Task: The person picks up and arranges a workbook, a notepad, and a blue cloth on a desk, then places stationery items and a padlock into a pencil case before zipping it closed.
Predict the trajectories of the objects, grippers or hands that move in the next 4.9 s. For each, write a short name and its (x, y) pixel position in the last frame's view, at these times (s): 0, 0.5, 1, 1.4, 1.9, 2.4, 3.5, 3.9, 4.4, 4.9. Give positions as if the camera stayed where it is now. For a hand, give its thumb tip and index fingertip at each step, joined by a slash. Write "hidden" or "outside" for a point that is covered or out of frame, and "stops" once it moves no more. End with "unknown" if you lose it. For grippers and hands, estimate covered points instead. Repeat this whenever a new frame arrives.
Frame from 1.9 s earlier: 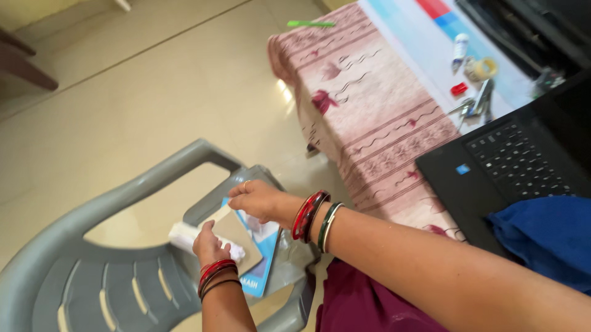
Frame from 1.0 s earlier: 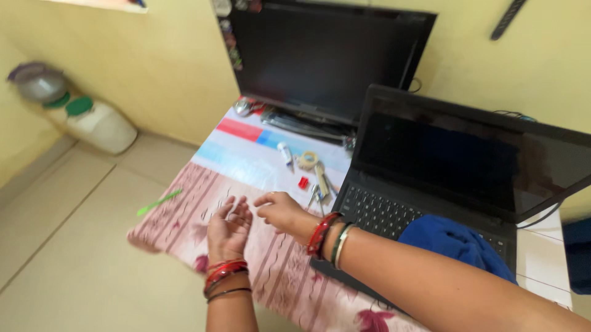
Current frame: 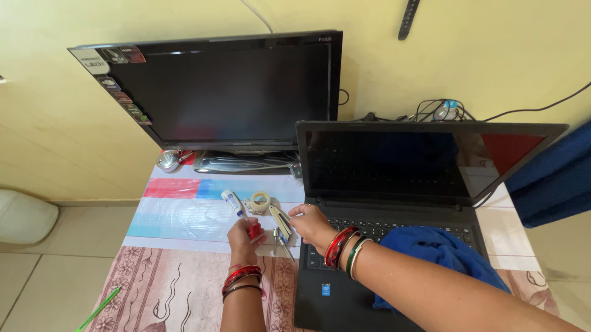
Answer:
cream and metal stapler: (281, 222) (277, 210) (278, 209) (278, 212) (280, 208) (282, 210) (277, 207) (281, 214) (278, 211) (276, 209)
small red sharpener: (255, 231) hidden hidden hidden (282, 245) (291, 230) (298, 231) (302, 228) (301, 225) (296, 228)
roll of tape: (260, 200) (260, 200) (260, 200) (260, 200) (260, 200) (265, 196) (291, 215) (295, 213) (292, 213) (287, 215)
blue and grey pen: (288, 221) hidden hidden hidden hidden hidden (270, 197) (275, 202) hidden hidden
left hand: (253, 216)/(256, 218) (277, 229)/(273, 225) (271, 229)/(264, 240) (286, 244)/(274, 237) (280, 222)/(283, 218) (260, 205)/(261, 193) (249, 209)/(256, 195) (248, 194)/(247, 195) (273, 195)/(262, 200) (250, 189)/(256, 194)
right hand: (291, 223)/(289, 217) (281, 225)/(278, 219) (278, 224)/(276, 219) (281, 224)/(280, 220) (280, 205)/(271, 218) (286, 207)/(278, 217) (295, 199)/(282, 215) (289, 198)/(288, 206) (283, 199)/(285, 203) (279, 190)/(278, 208)

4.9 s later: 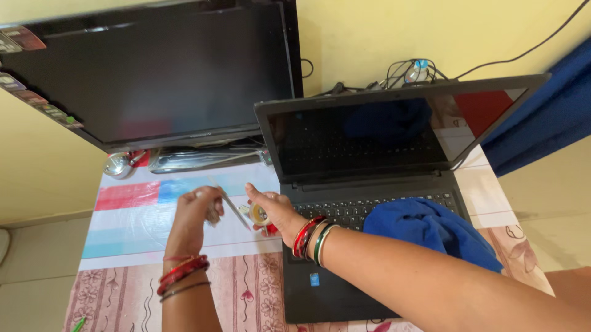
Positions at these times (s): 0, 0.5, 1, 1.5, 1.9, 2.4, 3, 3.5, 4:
cream and metal stapler: (246, 211) (241, 214) (260, 211) stops
small red sharpener: (272, 228) (268, 239) (264, 235) (260, 232) stops
roll of tape: (260, 214) (255, 226) (244, 237) (225, 232) (230, 216) stops
small metal padlock with keys: (214, 212) (224, 232) (225, 238) stops
pink floral tablecloth: (148, 297) (148, 297) (148, 297) (148, 297) (148, 297) (189, 328) outside outside (212, 320)
left hand: (214, 190)/(223, 195) (227, 223)/(226, 234) (229, 245)/(207, 237) (176, 288)/(163, 286) outside outside/(226, 327) outside (208, 296)/(223, 285) outside
right hand: (246, 188)/(249, 206) (247, 212)/(247, 222) (231, 246)/(249, 230) (224, 257)/(234, 227) (230, 323)/(215, 301) outside outside outside outside

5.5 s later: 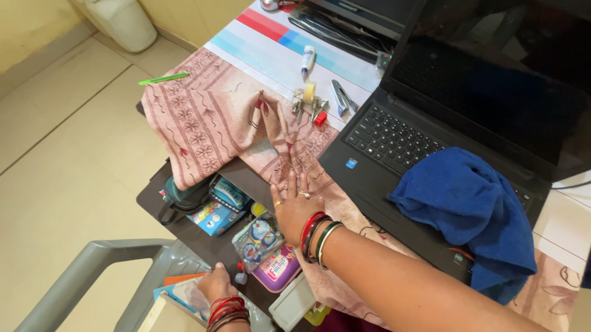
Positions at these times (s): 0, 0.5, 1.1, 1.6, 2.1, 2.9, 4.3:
dark desk drawer: (222, 249) (222, 251) (222, 251) (222, 251) (222, 251) (209, 231) (251, 195)
teal and navy pencil case: (228, 194) (228, 194) (232, 200) (224, 215) (184, 216) (352, 182) (302, 169)
left hand: (219, 262)/(215, 269) (267, 223)/(254, 210) (227, 198)/(210, 201) (198, 232)/(200, 235) (138, 260)/(134, 242) (193, 212)/(170, 228) (247, 169)/(258, 183)
right hand: (293, 240)/(275, 183) (297, 244)/(275, 184) (297, 242)/(276, 187) (299, 248)/(279, 186) (270, 207)/(277, 186) (394, 109)/(365, 124) (323, 105)/(311, 119)

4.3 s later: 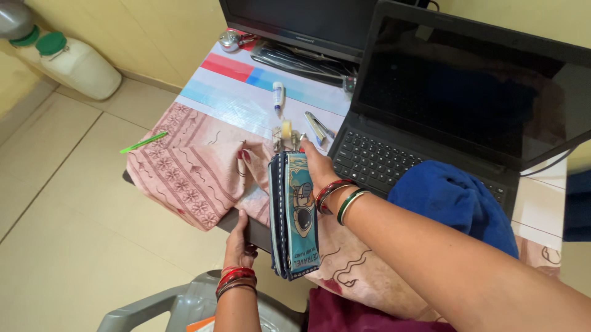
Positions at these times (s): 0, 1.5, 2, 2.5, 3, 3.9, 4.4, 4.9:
dark desk drawer: (249, 235) (245, 247) hidden hidden hidden hidden hidden hidden
teal and navy pencil case: (295, 214) (289, 191) (301, 188) (294, 179) (281, 150) (310, 153) (331, 170) (332, 170)
left hand: (240, 211)/(253, 220) (248, 231)/(241, 255) (291, 117)/(289, 113) (285, 159)/(280, 128) (264, 132)/(263, 122) (307, 156)/(307, 145) (320, 167)/(322, 152) (326, 172)/(325, 151)
right hand: (302, 139)/(293, 154) (303, 111)/(292, 132) (311, 101)/(300, 125) (328, 93)/(310, 118) (267, 133)/(260, 146) (314, 130)/(298, 144) (318, 181)/(320, 153) (324, 185)/(330, 157)

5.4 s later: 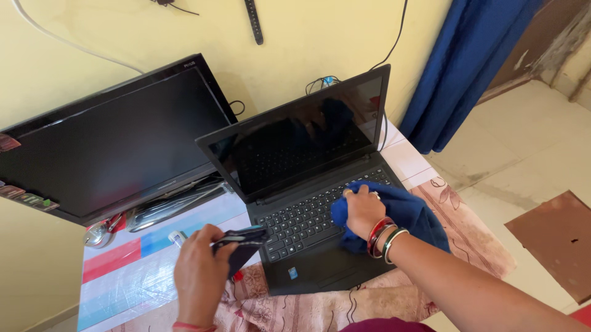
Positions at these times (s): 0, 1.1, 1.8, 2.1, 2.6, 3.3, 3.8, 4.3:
teal and navy pencil case: (240, 247) (158, 285) (197, 223) (193, 228) (193, 248) (215, 269) (217, 260) (205, 244)
blue cloth: (392, 217) (88, 328) stops
left hand: (233, 243)/(220, 239) (136, 278)/(116, 273) (166, 226)/(155, 220) (195, 255)/(168, 242) (193, 269)/(161, 254) (199, 268)/(193, 259) (194, 276)/(187, 249) (206, 257)/(207, 249)
right hand: (349, 216)/(343, 193) (154, 231)/(153, 247) (204, 224)/(205, 232) (202, 223)/(200, 237) (211, 234)/(208, 262) (211, 242)/(208, 260) (222, 231)/(224, 240) (216, 250)/(223, 238)

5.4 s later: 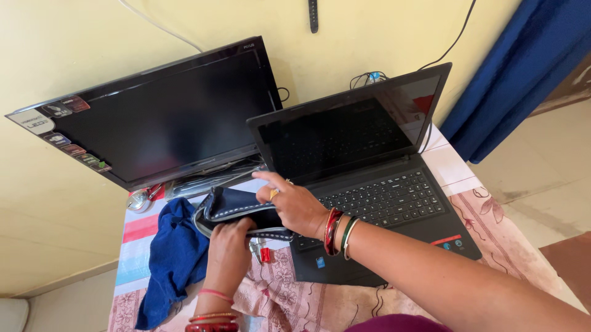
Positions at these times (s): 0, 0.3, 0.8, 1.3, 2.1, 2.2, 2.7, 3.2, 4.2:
cream and metal stapler: hidden hidden hidden (268, 224) (293, 197) (307, 208) hidden hidden hidden
blue and grey pen: hidden hidden hidden (272, 219) (297, 204) (296, 205) (294, 207) (291, 209) hidden
teal and navy pencil case: (242, 214) (251, 204) (281, 214) (301, 214) (311, 208) (307, 205) (306, 213) (292, 215) (286, 213)
left hand: (244, 237)/(252, 229) (244, 227)/(241, 213) (259, 240)/(253, 238) (259, 234)/(253, 223) (297, 204)/(294, 181) (301, 217)/(306, 196) (303, 217)/(306, 213) (231, 227)/(227, 220) (308, 226)/(305, 225)
right hand: (279, 203)/(263, 201) (283, 205)/(268, 207) (308, 210)/(287, 196) (329, 214)/(307, 198) (328, 210)/(307, 181) (326, 210)/(307, 179) (327, 214)/(300, 187) (312, 218)/(287, 187) (306, 220)/(284, 189)

